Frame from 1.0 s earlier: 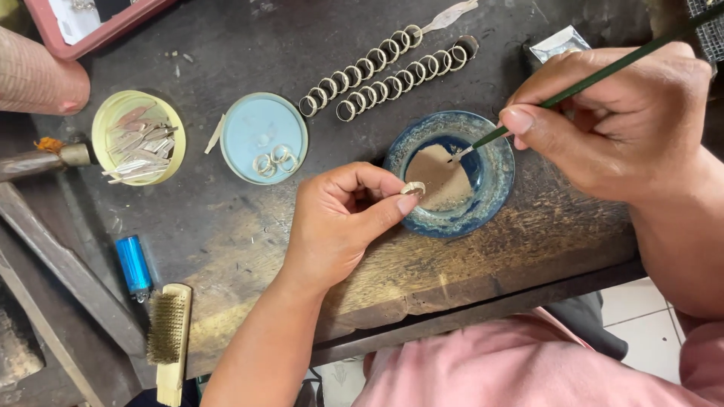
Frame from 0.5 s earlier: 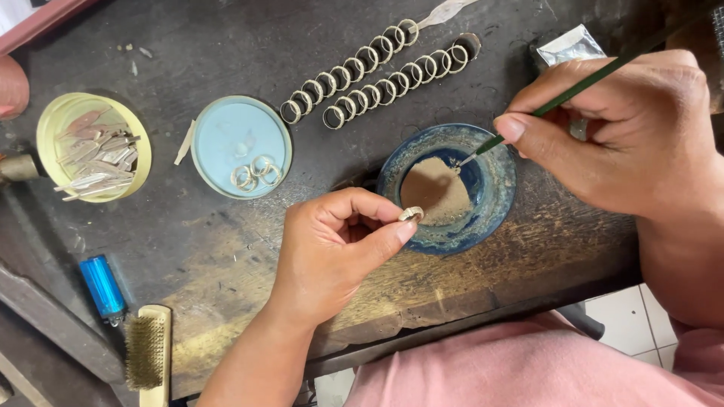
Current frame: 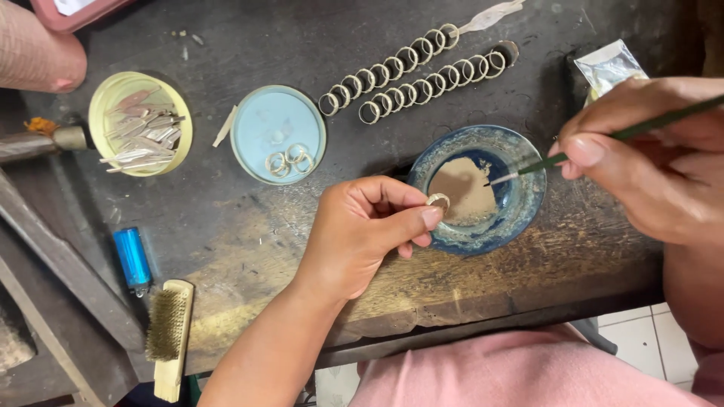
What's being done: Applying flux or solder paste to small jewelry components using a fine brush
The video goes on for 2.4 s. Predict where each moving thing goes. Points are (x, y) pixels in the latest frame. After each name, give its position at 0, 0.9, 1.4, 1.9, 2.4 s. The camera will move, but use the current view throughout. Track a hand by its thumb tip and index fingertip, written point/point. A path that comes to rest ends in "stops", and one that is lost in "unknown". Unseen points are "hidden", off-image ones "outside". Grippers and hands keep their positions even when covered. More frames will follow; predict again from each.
fine green paintbrush: (620, 136) (576, 229) (569, 228) (575, 223) (601, 105)
small silver ring: (438, 202) (426, 194) (426, 194) (431, 196) (433, 210)
left hand: (439, 216)/(431, 213) (428, 202)/(421, 206) (429, 204)/(422, 207) (428, 202)/(425, 204) (430, 209)/(433, 208)
right hand: (570, 137)/(567, 146) (519, 217)/(514, 194) (511, 210)/(508, 194) (536, 209)/(532, 193) (531, 118)/(540, 130)

